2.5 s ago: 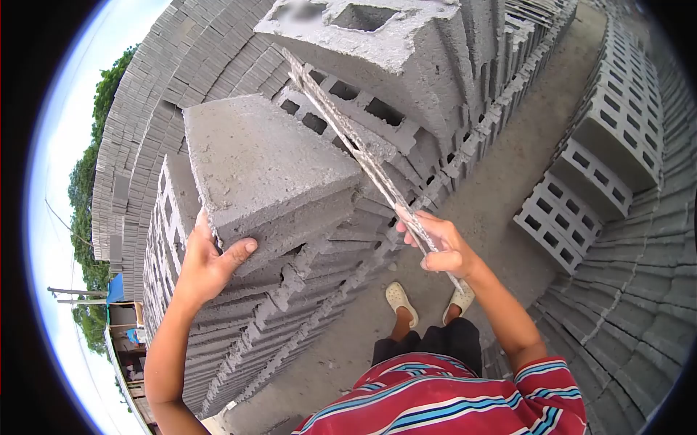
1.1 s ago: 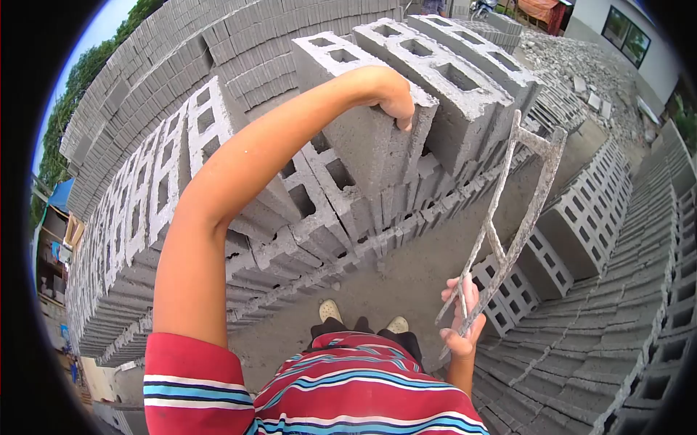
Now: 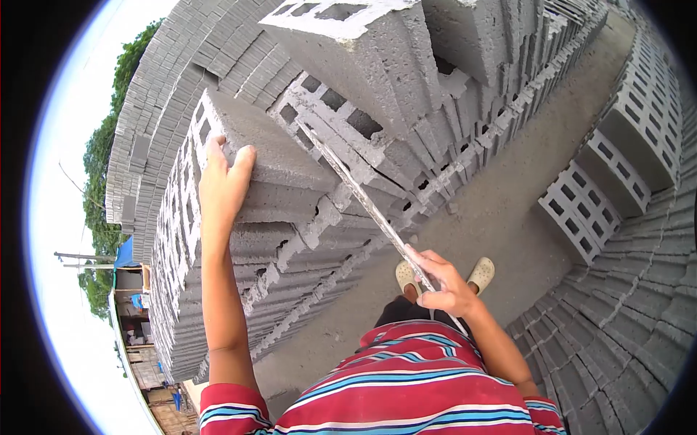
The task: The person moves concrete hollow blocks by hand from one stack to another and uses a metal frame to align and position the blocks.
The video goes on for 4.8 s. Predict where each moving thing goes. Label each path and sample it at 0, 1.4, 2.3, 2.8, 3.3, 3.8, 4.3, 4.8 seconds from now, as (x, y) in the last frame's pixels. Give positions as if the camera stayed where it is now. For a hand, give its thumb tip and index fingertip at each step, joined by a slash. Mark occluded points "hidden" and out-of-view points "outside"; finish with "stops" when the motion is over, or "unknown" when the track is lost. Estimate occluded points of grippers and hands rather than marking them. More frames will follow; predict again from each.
ladder-shaped metal frame: (376, 215) (345, 178) (358, 180) (361, 221) (362, 214) (361, 226) (362, 224) (369, 220)
gray concrete hollow block: (267, 163) (255, 150) (308, 164) (293, 202) (286, 211) stops
left hand: (246, 149)/(221, 137) (251, 201)/(244, 185) (273, 212)/(271, 184) (270, 263)/(263, 224) (268, 279)/(257, 239) stops
right hand: (422, 302)/(408, 251) (367, 263)/(364, 211) (445, 280)/(419, 222) (399, 318)/(394, 272) (396, 327)/(381, 279) (386, 324)/(372, 274) (379, 322)/(361, 287) (378, 321)/(368, 267)

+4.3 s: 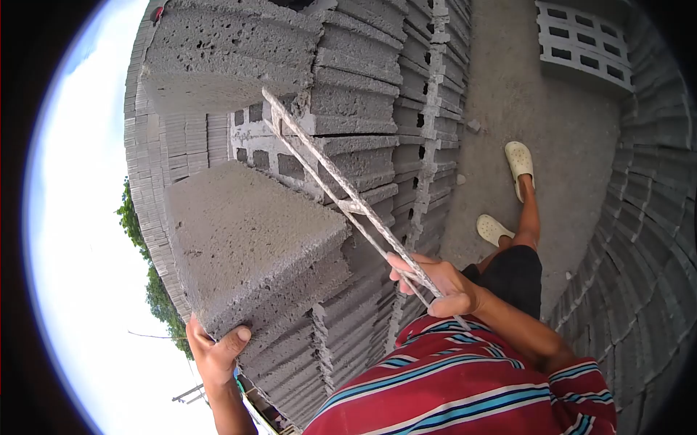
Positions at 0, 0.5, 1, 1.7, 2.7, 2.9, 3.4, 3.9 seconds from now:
ladder-shaped metal frame: (354, 204) (353, 195) (327, 199) (122, 371) (219, 324) stops
gray concrete hollow block: (256, 245) (256, 245) (257, 255) (187, 262) (198, 270) (198, 270) (218, 238) (199, 239)
left hand: (247, 330)/(226, 297) (248, 330)/(228, 297) (247, 334)/(228, 294) (217, 332)/(195, 314) (183, 402)/(178, 399) (145, 286)/(139, 277) (186, 233)/(183, 222) (166, 247)/(170, 235)
right hand: (438, 309)/(394, 277) (432, 312)/(381, 250) (433, 320)/(386, 257) outside/(137, 393) outside/(117, 426) (163, 383)/(139, 370) (200, 266)/(186, 249) (172, 248)/(169, 244)

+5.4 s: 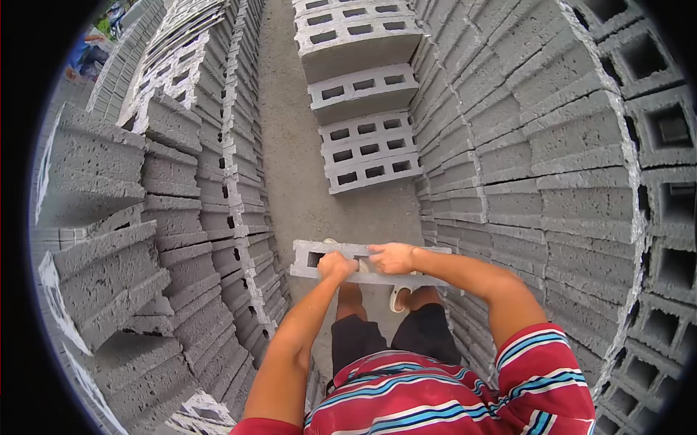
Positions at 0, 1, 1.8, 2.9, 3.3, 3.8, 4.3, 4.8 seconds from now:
gray concrete hollow block: (368, 264) (370, 206) (376, 198) stops
gray concrete hollow block: (87, 163) (87, 163) (87, 163) (87, 163) (87, 163) (87, 163) (92, 178) (87, 155)
left hand: (353, 263)/(339, 261) (362, 211)/(352, 218) (368, 205)/(359, 212) (376, 194)/(362, 200) (373, 105)/(356, 115) unknown
right hand: (386, 269)/(385, 266) (378, 209)/(375, 207) (382, 197)/(390, 197) (392, 190)/(405, 191) (360, 145)/(358, 144) unknown

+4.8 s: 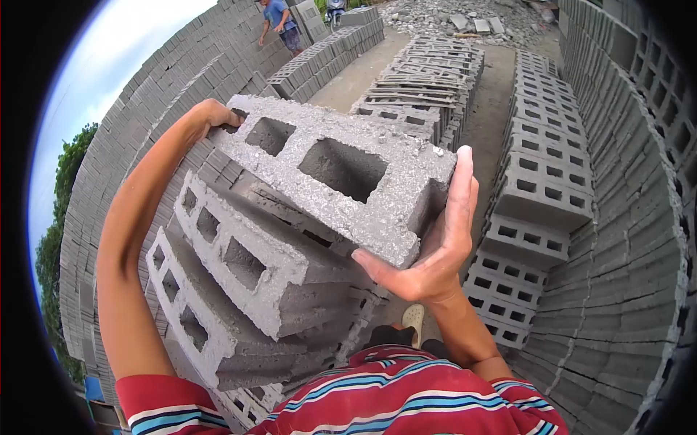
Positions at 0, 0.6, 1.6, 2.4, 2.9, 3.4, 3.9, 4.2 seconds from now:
gray concrete hollow block: (332, 169) (573, 315) (484, 291) (485, 288) (500, 277) (520, 266) stops
left hand: (235, 123)/(231, 123) (527, 220)/(512, 206) (463, 258)/(454, 249) (464, 258)/(457, 254) (470, 267)/(460, 270) (491, 255)/(481, 256) stops
right hand: (365, 248)/(468, 147) (596, 405)/(659, 367) (509, 327)/(522, 307) (493, 293)/(497, 302) (515, 275)/(522, 279) (533, 264)/(539, 267) stops

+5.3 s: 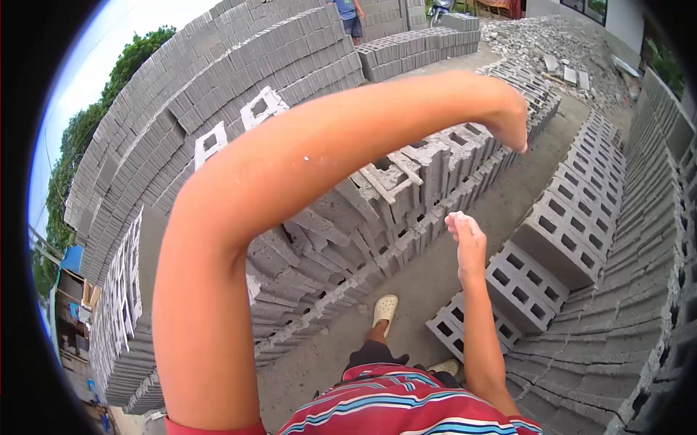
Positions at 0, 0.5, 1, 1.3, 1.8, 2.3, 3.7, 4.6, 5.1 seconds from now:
gray concrete hollow block: (265, 109) (285, 143) (299, 144) (440, 197) (583, 331) (486, 314) (472, 307) (506, 312) (506, 310)
left hand: (523, 151)/(497, 128) (256, 110)/(260, 99) (260, 107)/(261, 102) (302, 88)/(304, 89) (515, 227)/(513, 223) (445, 270)/(445, 266) (445, 281)/(445, 279) (468, 294)/(467, 291) (471, 291)/(469, 290)
right hand: (461, 215)/(449, 216) (280, 208)/(320, 159) (301, 210)/(338, 164) (455, 298)/(579, 208) (567, 385)/(627, 359) (495, 352)/(520, 335) (469, 316)/(475, 327) (507, 320)/(512, 328) (508, 319)/(512, 322)

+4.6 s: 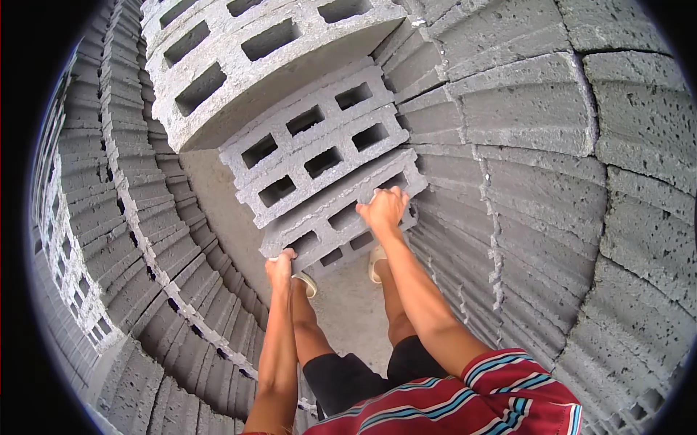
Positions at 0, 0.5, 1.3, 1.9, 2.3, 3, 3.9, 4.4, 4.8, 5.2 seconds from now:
gray concrete hollow block: (343, 212) (338, 205) (337, 208) (343, 211) (335, 208) (344, 205) (339, 185) stops
left hand: (289, 254)/(285, 250) (285, 239)/(283, 239) (281, 239)/(282, 235) (248, 215)/(269, 212) (239, 214)/(259, 218) (242, 268)/(259, 259) unknown
right hand: (358, 207)/(374, 200) (354, 194)/(363, 192) (356, 196)/(363, 195) (354, 195)/(367, 194) (358, 197)/(373, 192) (353, 196)/(373, 187) (248, 396)/(232, 363) unknown

